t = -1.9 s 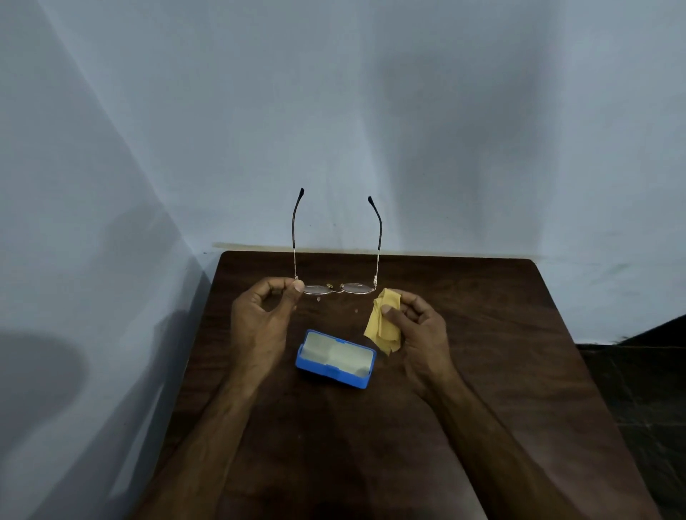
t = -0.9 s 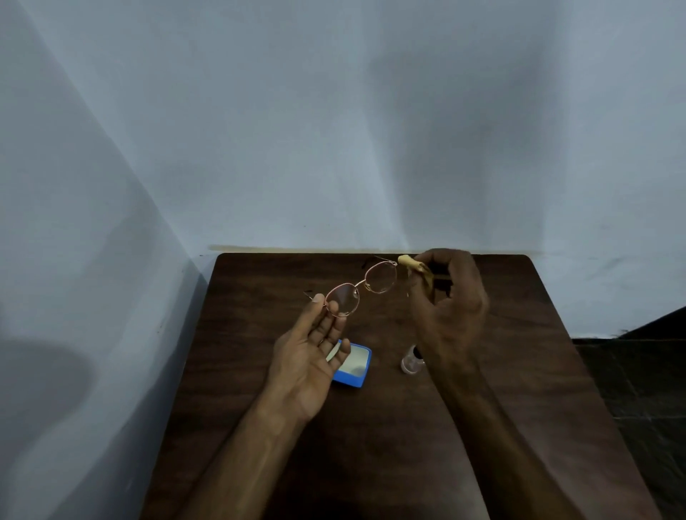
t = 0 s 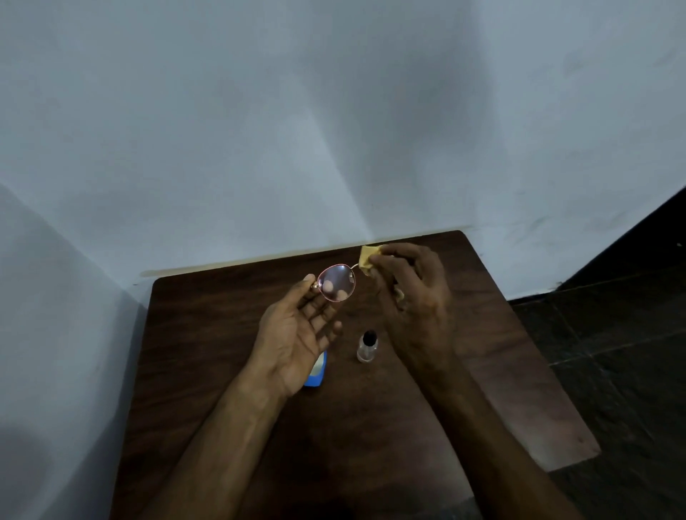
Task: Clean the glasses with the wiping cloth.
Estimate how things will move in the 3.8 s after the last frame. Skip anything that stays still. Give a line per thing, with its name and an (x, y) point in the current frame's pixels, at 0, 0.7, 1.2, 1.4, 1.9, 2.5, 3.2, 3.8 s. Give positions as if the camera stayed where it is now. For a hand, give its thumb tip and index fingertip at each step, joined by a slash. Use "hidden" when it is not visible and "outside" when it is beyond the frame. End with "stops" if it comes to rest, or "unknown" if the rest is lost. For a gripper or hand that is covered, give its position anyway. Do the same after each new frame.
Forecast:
metal-framed glasses: (353, 269) (391, 273) (410, 274) (416, 277) (424, 275) (420, 281) (398, 286) (397, 281)
yellow wiping cloth: (372, 258) (419, 260) (429, 262) (442, 272) (455, 260) (437, 278) (417, 289) (411, 297)
left hand: (317, 280)/(330, 284) (350, 279)/(362, 280) (371, 277)/(383, 281) (376, 284)/(385, 285) (384, 286)/(395, 291) (380, 287)/(389, 290) (390, 283)/(402, 287) (388, 279)/(404, 292)
right hand: (377, 271)/(378, 259) (422, 279)/(425, 263) (435, 282)/(438, 264) (447, 294)/(449, 273) (461, 277)/(463, 261) (441, 297)/(443, 280) (429, 293)/(427, 278) (417, 292)/(413, 276)

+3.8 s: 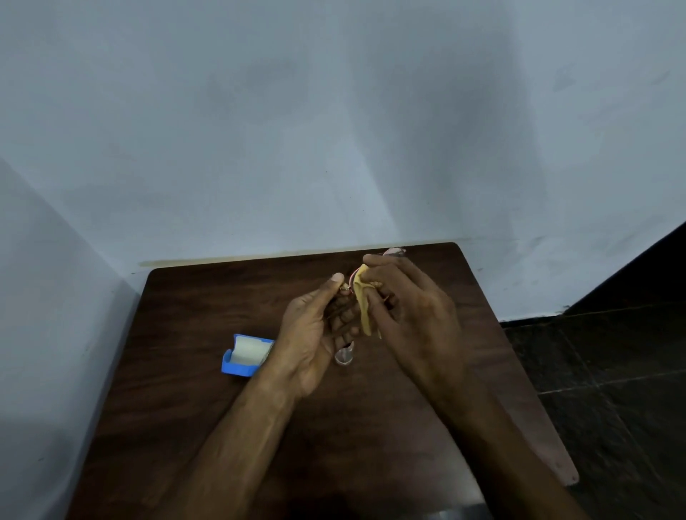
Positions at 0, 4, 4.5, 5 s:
metal-framed glasses: (353, 279) hidden hidden (351, 261)
right hand: (369, 289)/(366, 274) (373, 279)/(368, 255) (376, 270)/(379, 262) (364, 274)/(364, 260)

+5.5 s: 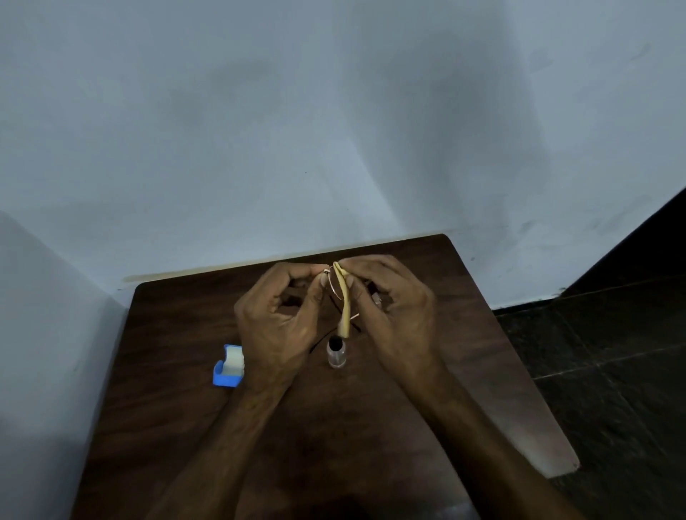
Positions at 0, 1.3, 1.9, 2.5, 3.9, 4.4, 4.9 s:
metal-framed glasses: (332, 282) (338, 292) (321, 283) (316, 280) (306, 273) (300, 275) (301, 284)
yellow wiping cloth: (344, 301) (355, 315) (343, 308) (339, 310) (345, 288) (333, 295) (332, 306)
left hand: (321, 277)/(319, 268) (316, 281)/(313, 272) (299, 270)/(295, 262) (293, 267)/(291, 258) (265, 260)/(263, 256) (265, 260)/(264, 257) (265, 263)/(265, 264)
right hand: (351, 277)/(347, 261) (347, 300)/(354, 268) (339, 295)/(337, 277) (336, 290)/(328, 282) (329, 281)/(328, 270) (323, 292)/(321, 277) (325, 316)/(331, 296)

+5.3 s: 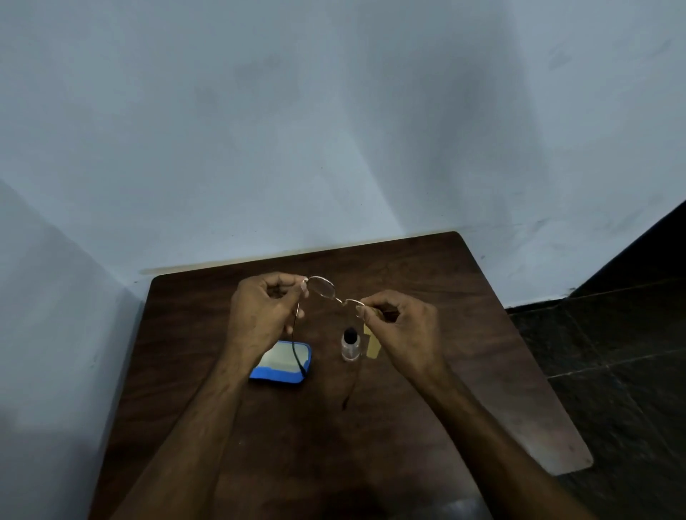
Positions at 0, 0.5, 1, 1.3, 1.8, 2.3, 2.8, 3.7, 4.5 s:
metal-framed glasses: (341, 300) (348, 322) (349, 314) (352, 308) (333, 288) (339, 282) (340, 278) (349, 284) (381, 266)
yellow wiping cloth: (372, 342) (376, 346) (372, 342) (376, 331) (383, 324) (376, 299) (351, 276) (372, 275) (343, 280)
left hand: (301, 283)/(305, 283) (300, 311)/(312, 301) (312, 300)/(310, 290) (314, 297)/(310, 287) (296, 286)/(288, 280) (303, 288)/(298, 287) (313, 285)/(307, 284) (325, 286)/(313, 287) (343, 296)/(340, 285)
right hand: (362, 309)/(361, 303) (377, 319)/(374, 321) (377, 312)/(376, 313) (381, 300)/(376, 303) (389, 291)/(385, 304) (381, 285)/(373, 269) (356, 294)/(354, 280) (378, 288)/(377, 269) (358, 288)/(353, 271)

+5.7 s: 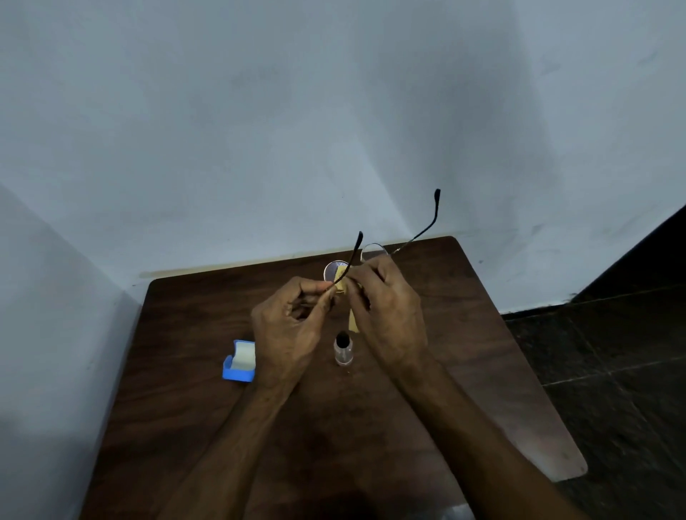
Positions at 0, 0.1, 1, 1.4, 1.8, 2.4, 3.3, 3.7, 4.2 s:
metal-framed glasses: (354, 262) (356, 259) (340, 263) (342, 265) (334, 262) (340, 275) (363, 275) (360, 284) (365, 288)
yellow wiping cloth: (343, 282) (342, 274) (347, 292) (351, 270) (349, 285) (356, 266) (329, 288) (337, 303) (344, 294)
left hand: (331, 294)/(327, 282) (334, 296)/(331, 284) (317, 294)/(312, 287) (319, 294)/(315, 287) (309, 287)/(304, 284) (314, 298)/(308, 291) (324, 307)/(321, 300) (329, 308)/(323, 294) (340, 308)/(331, 287)
right hand: (349, 279)/(351, 273) (349, 275)/(351, 273) (360, 283)/(359, 271) (354, 278)/(353, 258) (361, 275)/(361, 271) (363, 275)/(360, 269) (345, 297)/(342, 269) (346, 300)/(339, 279) (348, 293)/(344, 291)

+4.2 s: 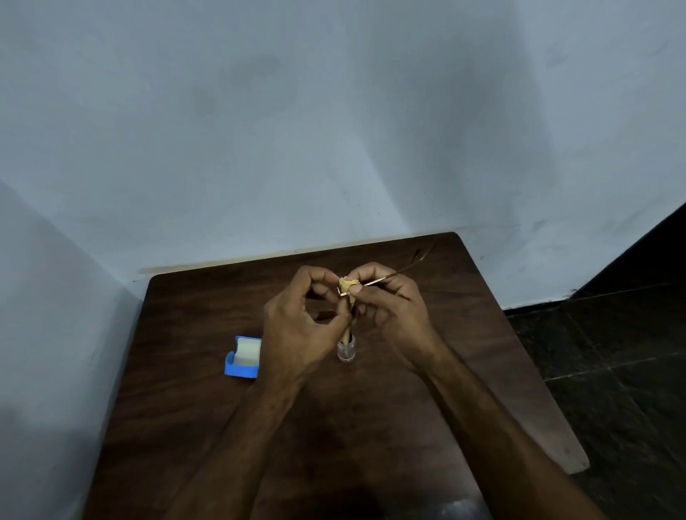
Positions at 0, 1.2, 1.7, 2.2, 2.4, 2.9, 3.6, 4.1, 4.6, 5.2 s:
metal-framed glasses: (370, 283) (354, 298) (361, 307) (354, 315) (342, 300) (360, 260) (347, 268) (332, 277) (332, 253) (344, 269)
yellow wiping cloth: (348, 289) (364, 278) (379, 254) (387, 262) (357, 279) (346, 279) (346, 286) (342, 286) (342, 303) (346, 277)
left hand: (344, 304)/(335, 283) (340, 304)/(340, 298) (341, 315)/(341, 312) (336, 317)/(333, 315) (334, 313)/(333, 309) (339, 278)/(334, 273) (346, 233)/(345, 239) (336, 239)/(334, 247) (344, 255)/(343, 259) (338, 262)/(350, 257)
right hand: (353, 288)/(348, 286) (367, 273)/(373, 247) (384, 246)/(410, 216) (389, 249)/(401, 245) (362, 274)/(390, 253) (342, 279)/(384, 241) (339, 288)/(381, 228) (332, 297)/(362, 248) (341, 292)/(348, 275) (337, 281)/(337, 273)

